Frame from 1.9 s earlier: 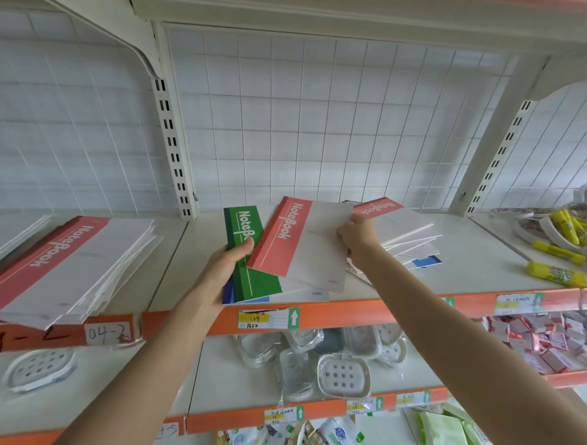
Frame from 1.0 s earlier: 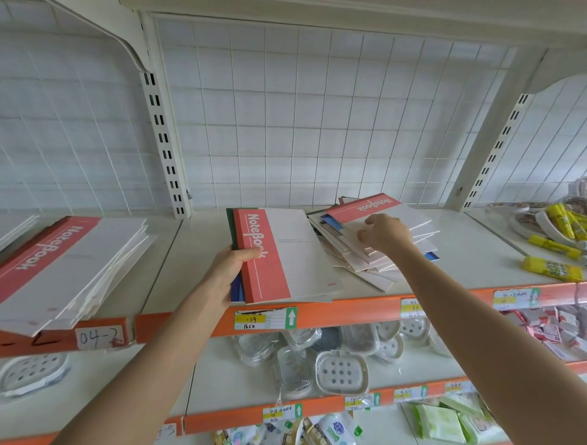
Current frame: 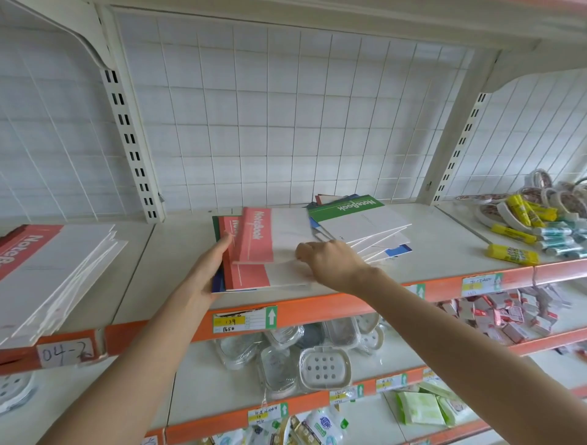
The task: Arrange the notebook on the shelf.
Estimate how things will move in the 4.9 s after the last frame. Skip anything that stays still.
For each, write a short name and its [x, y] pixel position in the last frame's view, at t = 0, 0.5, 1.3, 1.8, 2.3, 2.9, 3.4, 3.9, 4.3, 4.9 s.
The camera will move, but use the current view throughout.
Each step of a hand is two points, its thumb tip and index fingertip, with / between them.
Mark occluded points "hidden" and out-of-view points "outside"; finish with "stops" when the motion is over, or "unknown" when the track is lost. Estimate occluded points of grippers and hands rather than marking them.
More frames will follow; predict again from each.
red and white notebook: [269, 273] [256, 288] [264, 293] [260, 302] [231, 352] outside hidden outside outside outside
red and white notebook: [280, 235] [249, 247] [260, 250] [257, 293] [228, 341] outside hidden hidden outside outside
green and white notebook: [360, 218] [358, 216] [337, 212] [257, 249] [218, 267] outside outside outside outside outside
blue and white notebook: [218, 282] [204, 288] [216, 289] [213, 294] [159, 358] hidden hidden hidden hidden hidden
left hand: [235, 232]/[248, 249] [231, 251]/[232, 253] [240, 248]/[242, 257] [237, 255]/[239, 261] [174, 284]/[185, 286] outside unknown
right hand: [317, 254]/[304, 247] [333, 224]/[343, 225] [346, 228]/[342, 232] [298, 276]/[290, 274] [252, 282]/[249, 280] outside/[10, 423] outside outside outside outside

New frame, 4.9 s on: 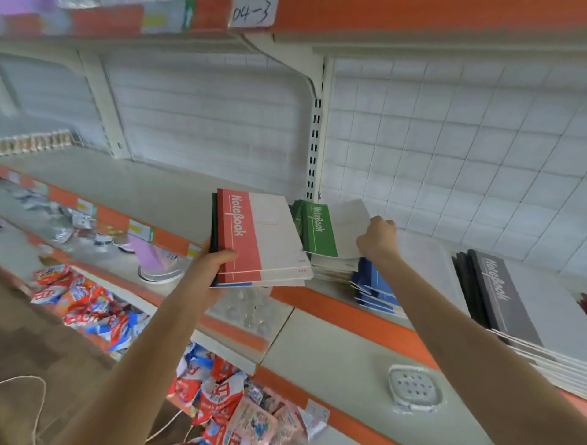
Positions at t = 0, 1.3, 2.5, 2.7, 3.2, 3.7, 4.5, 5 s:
red and white notebook: [264, 275] [438, 268] outside outside outside outside stops
red and white notebook: [261, 231] [510, 265] outside hidden hidden hidden hidden hidden
green and white notebook: [338, 229] [320, 226] [320, 226] [320, 226] [320, 226] [320, 226] hidden hidden
green and white notebook: hidden [407, 224] [523, 266] [554, 293] [554, 300] [515, 277] [362, 227] [342, 230]
blue and white notebook: hidden [433, 322] outside outside outside [584, 378] [300, 230] [261, 212]
gray and white notebook: hidden hidden hidden hidden hidden hidden [262, 202] [225, 186]
left hand: [239, 255]/[234, 234] [447, 278]/[440, 253] outside outside outside [563, 333]/[547, 287] [283, 244]/[281, 221] [246, 226]/[244, 205]
right hand: [369, 238]/[370, 231] [557, 310]/[554, 305] outside outside outside outside [384, 241]/[396, 236] [348, 236]/[359, 237]

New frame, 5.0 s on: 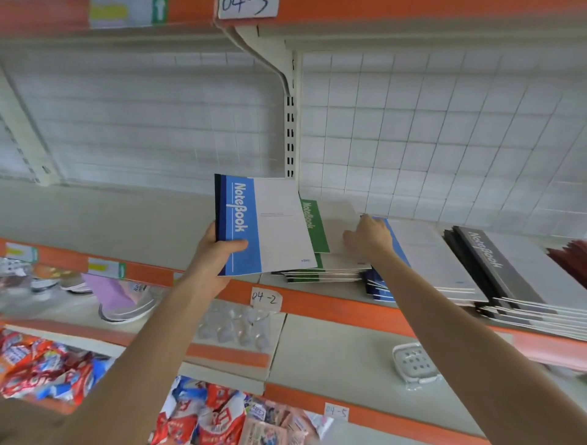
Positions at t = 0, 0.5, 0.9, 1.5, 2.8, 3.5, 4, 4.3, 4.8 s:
green and white notebook: [330, 227] [315, 222] [302, 218] [302, 218] [302, 218] hidden hidden hidden hidden
blue and white notebook: [266, 225] [343, 219] [409, 231] [440, 256] [440, 256] hidden hidden hidden hidden
gray and white notebook: [217, 202] [297, 193] [349, 220] [384, 219] [538, 266] [567, 278] hidden hidden hidden
left hand: [248, 243]/[240, 219] [325, 233]/[317, 210] [346, 229]/[344, 213] [360, 234]/[362, 212] [574, 309]/[564, 286] outside outside outside outside
right hand: [348, 234]/[358, 232] [360, 235]/[364, 240] [430, 244]/[441, 239] [465, 258]/[471, 255] outside outside outside outside outside

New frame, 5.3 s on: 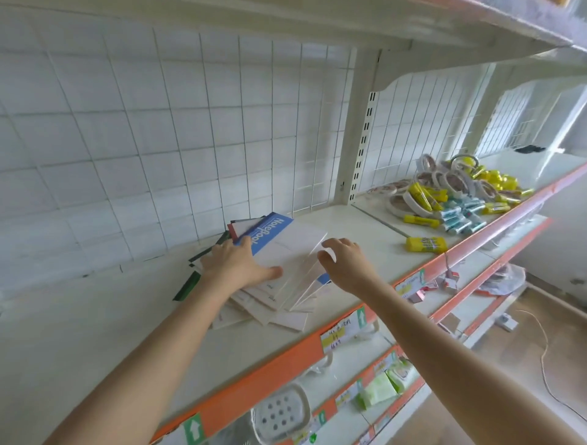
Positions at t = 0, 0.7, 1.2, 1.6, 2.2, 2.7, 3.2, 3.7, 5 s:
blue and white notebook: [280, 248] [244, 254] [142, 317] [156, 298] [153, 320] [120, 350] [117, 354] hidden hidden
gray and white notebook: hidden [296, 243] [282, 253] [284, 251] [211, 293] [177, 300] [177, 303] [95, 354] [48, 327]
red and white notebook: hidden hidden [287, 243] [287, 243] [287, 243] [276, 253] [266, 215] [206, 321] [93, 337]
left hand: [283, 271]/[247, 240] [223, 267]/[202, 266] [130, 346]/[120, 348] [146, 332]/[121, 308] [174, 296]/[185, 300] [151, 321]/[150, 316] [149, 319]/[150, 318] [89, 327]/[112, 351] [87, 334]/[92, 330]
right hand: [321, 250]/[322, 242] [314, 251]/[310, 241] [252, 291]/[260, 268] [270, 269]/[261, 266] [257, 312]/[237, 316] [267, 276]/[266, 266] [317, 197]/[307, 200] [248, 238]/[236, 248] [238, 278]/[249, 276]

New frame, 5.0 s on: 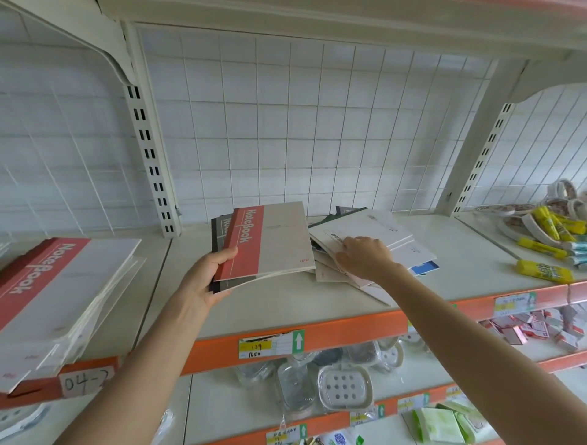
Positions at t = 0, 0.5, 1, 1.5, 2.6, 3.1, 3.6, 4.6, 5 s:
gray and white notebook: [221, 240] [218, 232] [213, 242] [233, 251] [195, 260] [151, 350] outside hidden hidden
red and white notebook: [266, 241] [266, 250] [228, 276] [231, 315] [241, 323] outside outside hidden outside
green and white notebook: [360, 233] [356, 181] [294, 247] [273, 274] [250, 273] [194, 336] outside outside outside
blue and white notebook: hidden [348, 243] [348, 243] [348, 243] [308, 205] [271, 369] outside outside outside
left hand: [241, 252]/[243, 251] [245, 255]/[248, 257] [224, 256]/[227, 271] [234, 286]/[236, 293] [224, 275]/[233, 291] [193, 375]/[198, 393] outside unknown
right hand: [341, 248]/[348, 250] [394, 186]/[385, 191] [365, 224]/[353, 228] [337, 240]/[335, 239] [383, 184]/[365, 190] [335, 273]/[337, 288] outside/[78, 439] outside outside

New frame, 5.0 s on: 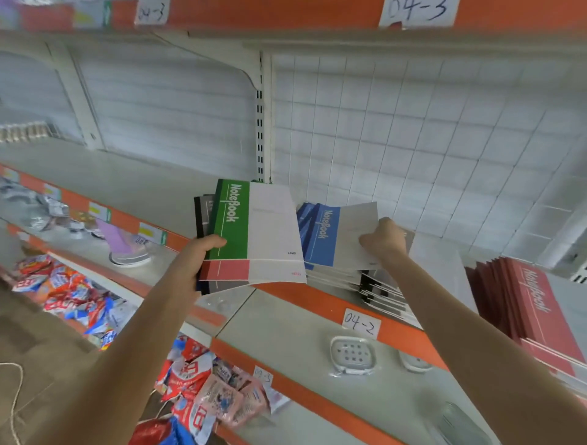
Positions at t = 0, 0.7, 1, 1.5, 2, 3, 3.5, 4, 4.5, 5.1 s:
blue and white notebook: hidden hidden hidden hidden hidden hidden [404, 301] [406, 260] [354, 246] [344, 236]
gray and white notebook: [205, 218] [217, 187] [205, 184] [161, 181] [174, 172] [428, 265] [470, 283] [468, 271] [441, 269] [415, 265]
red and white notebook: [249, 271] [246, 249] [233, 237] [206, 210] [222, 200] [532, 294] outside stops
green and white notebook: [257, 221] [247, 198] [255, 199] [264, 200] [258, 207] stops
blue and white notebook: [341, 236] [321, 231] stops
left hand: [229, 244]/[229, 247] [229, 216]/[232, 209] [211, 193]/[218, 200] [168, 197]/[174, 198] [182, 189]/[189, 194] [417, 261]/[421, 249] [452, 277]/[449, 260] [425, 255]/[419, 249] [336, 247]/[337, 234] [327, 235]/[327, 226]
right hand: [367, 236]/[375, 229] [273, 216]/[276, 227] [281, 222]/[280, 224] [290, 213]/[295, 214] [272, 210]/[280, 216] outside/[581, 321] outside [499, 294]/[506, 288] [472, 281]/[481, 279] [425, 271]/[444, 259]

